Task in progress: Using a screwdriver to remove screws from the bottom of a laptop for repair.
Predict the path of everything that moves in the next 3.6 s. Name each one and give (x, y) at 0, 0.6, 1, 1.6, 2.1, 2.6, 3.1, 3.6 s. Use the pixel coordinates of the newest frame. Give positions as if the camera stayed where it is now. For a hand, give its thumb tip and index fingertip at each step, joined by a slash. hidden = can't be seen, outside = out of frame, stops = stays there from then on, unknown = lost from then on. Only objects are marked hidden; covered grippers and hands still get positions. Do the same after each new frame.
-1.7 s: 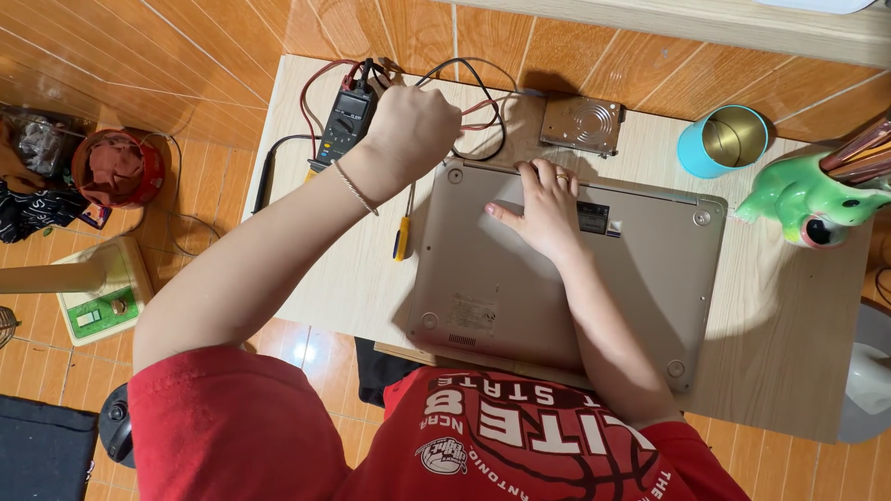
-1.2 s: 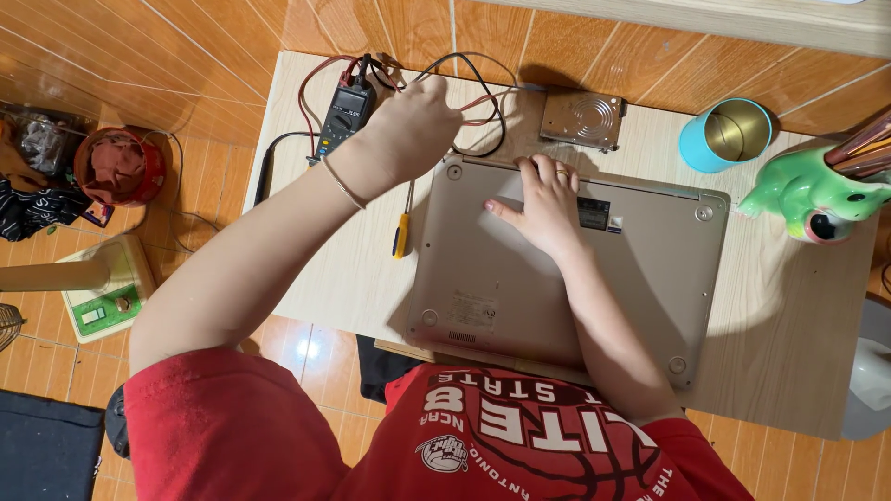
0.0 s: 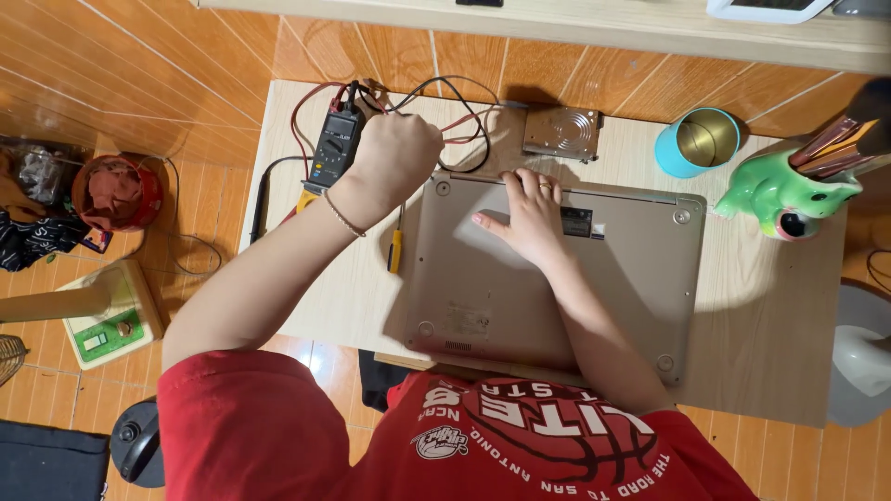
red and yellow screwdriver: (434, 159) (437, 162) (436, 163) (431, 165) (423, 170) (397, 171) (235, 186) (231, 213)
left hand: (418, 150)/(415, 153) (430, 158)/(428, 155) (429, 158)/(424, 156) (428, 164)/(423, 160) (428, 161)/(414, 162) (407, 153)/(378, 171) (256, 194)/(246, 208) (246, 215)/(240, 220)
right hand: (475, 220)/(506, 177) (475, 223)/(507, 178) (476, 222)/(507, 179) (477, 222)/(508, 180) (477, 222)/(508, 181) (477, 223)/(508, 178) (669, 274)/(704, 235) (797, 315)/(821, 324)

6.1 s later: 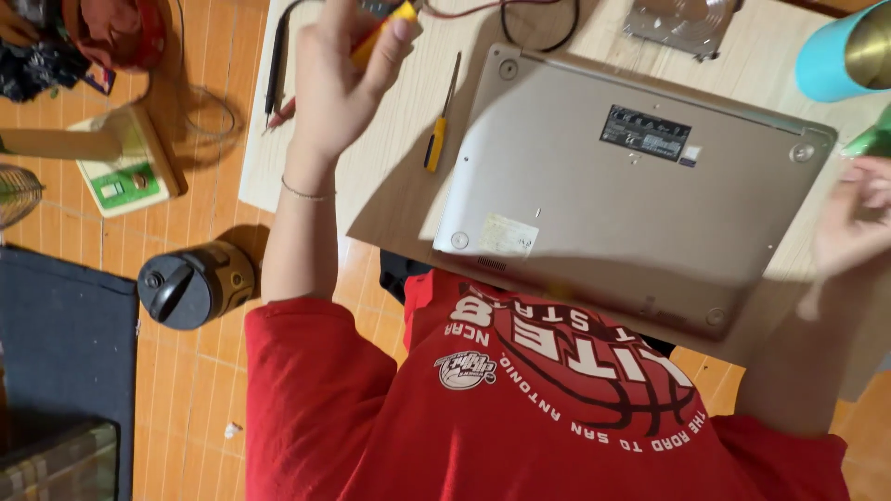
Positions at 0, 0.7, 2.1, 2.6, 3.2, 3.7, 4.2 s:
red and yellow screwdriver: (397, 19) (457, 59) (647, 60) (651, 40) (638, 26) (434, 54) (451, 14)
silver laptop: (626, 192) (626, 192) (626, 192) (626, 192) (629, 211) (619, 191) (619, 191)
metal hard drive: (678, 22) (678, 22) (658, 8) (658, 60) (638, 77) (645, 71) (645, 71)
left hand: (403, 21)/(384, 23) (446, 73)/(449, 58) (638, 77)/(620, 69) (647, 61)/(621, 56) (634, 41)/(620, 30) (433, 62)/(422, 51) (440, 25)/(443, 27)
right hand: (866, 189)/(865, 179) (633, 185)/(636, 172) (688, 32)/outside (669, 89)/(669, 33) (679, 75)/(655, 63) (499, 131)/(511, 90) (497, 130)/(501, 73)

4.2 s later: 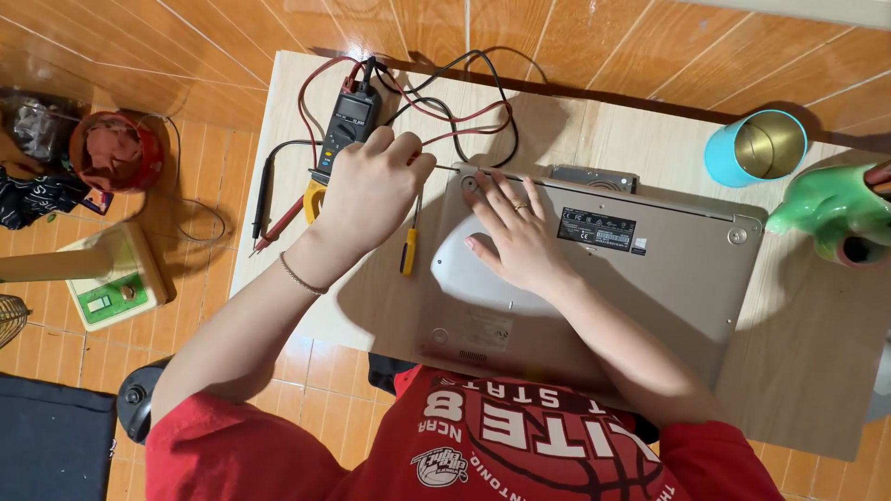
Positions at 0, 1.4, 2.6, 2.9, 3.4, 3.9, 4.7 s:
red and yellow screwdriver: (418, 163) (426, 169) (443, 157) (444, 155) (444, 160) (443, 163) (398, 177)
left hand: (409, 172)/(412, 174) (417, 182)/(420, 177) (443, 163)/(451, 141) (441, 164)/(459, 150) (453, 160)/(428, 162) (439, 164)/(447, 154) (398, 163)/(382, 175)

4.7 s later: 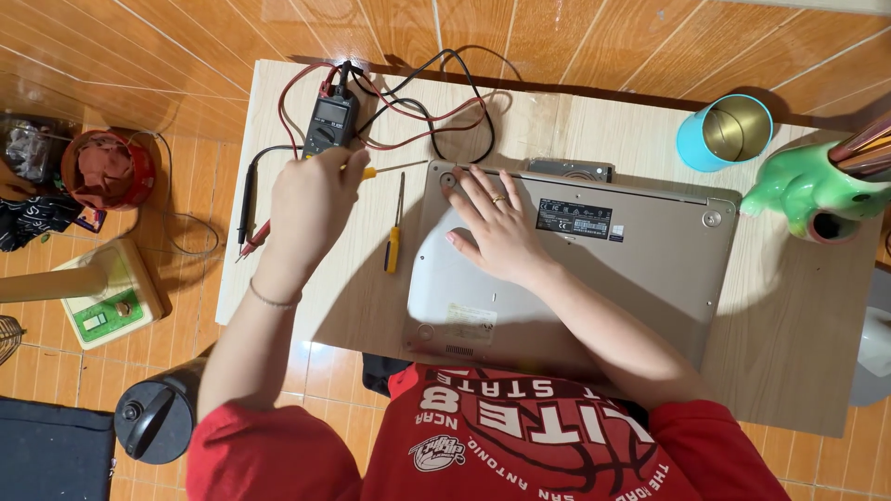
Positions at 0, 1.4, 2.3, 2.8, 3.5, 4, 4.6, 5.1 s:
red and yellow screwdriver: (372, 171) (395, 160) (424, 149) (420, 151) (410, 154) (415, 154) (375, 170) (366, 202)
left hand: (370, 157)/(356, 170) (388, 175)/(397, 157) (415, 136)/(431, 114) (411, 133)/(408, 133) (418, 142)/(400, 147) (426, 158)/(402, 153) (371, 149)/(357, 169) (366, 217)/(354, 208)

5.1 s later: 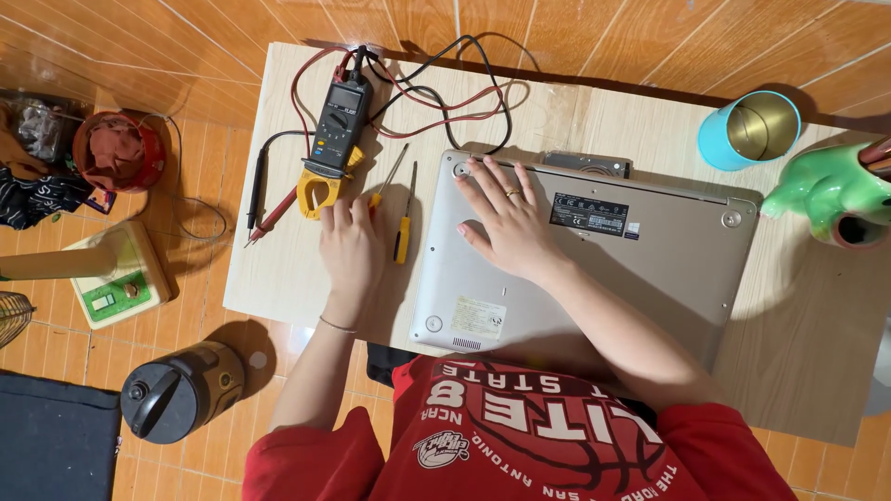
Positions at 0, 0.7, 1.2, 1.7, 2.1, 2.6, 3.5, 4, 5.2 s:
red and yellow screwdriver: (379, 195) (395, 204) stops
small clear plastic container: hidden hidden hidden hidden hidden hidden hidden (572, 241) (589, 119)
left hand: (377, 210)/(365, 200) (404, 191)/(402, 176) (447, 163)/(447, 158) (449, 158)/(441, 152) (449, 159)/(442, 155) (445, 162)/(440, 165) (451, 220)/(453, 218) (550, 247)/(546, 233) (394, 232)/(395, 228)
right hand: (461, 228)/(459, 179) (461, 228)/(461, 180) (460, 228)/(466, 187) (459, 227)/(462, 179) (459, 227)/(459, 179) (461, 227)/(461, 178) (738, 140)/(737, 127) (550, 253)/(569, 223) (587, 136)/(590, 78)

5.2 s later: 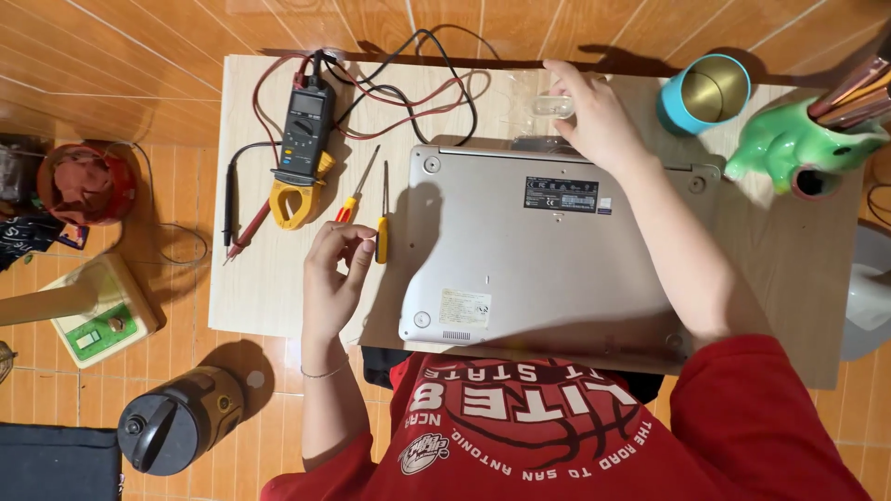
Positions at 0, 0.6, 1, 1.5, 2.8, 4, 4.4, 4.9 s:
red and yellow screwdriver: (355, 195) (355, 195) (355, 195) (355, 195) (333, 182) (337, 263) (340, 263) (371, 249)
yellow and black screwdriver: (383, 220) (368, 214) (361, 252) (346, 249) (348, 214) stops
left hand: (370, 240)/(371, 236) (371, 228)/(361, 205) (362, 265)/(359, 246) (346, 268)/(362, 248) (344, 208)/(338, 192) (348, 269)/(359, 242) (352, 271)/(359, 250) (389, 237)/(389, 228)
right hand: (554, 122)/(549, 64) (553, 151)/(550, 89) (457, 338)/(432, 292) (466, 323)/(426, 306) (474, 323)/(424, 316) (469, 348)/(423, 313) (475, 318)/(425, 313) (464, 346)/(412, 317)

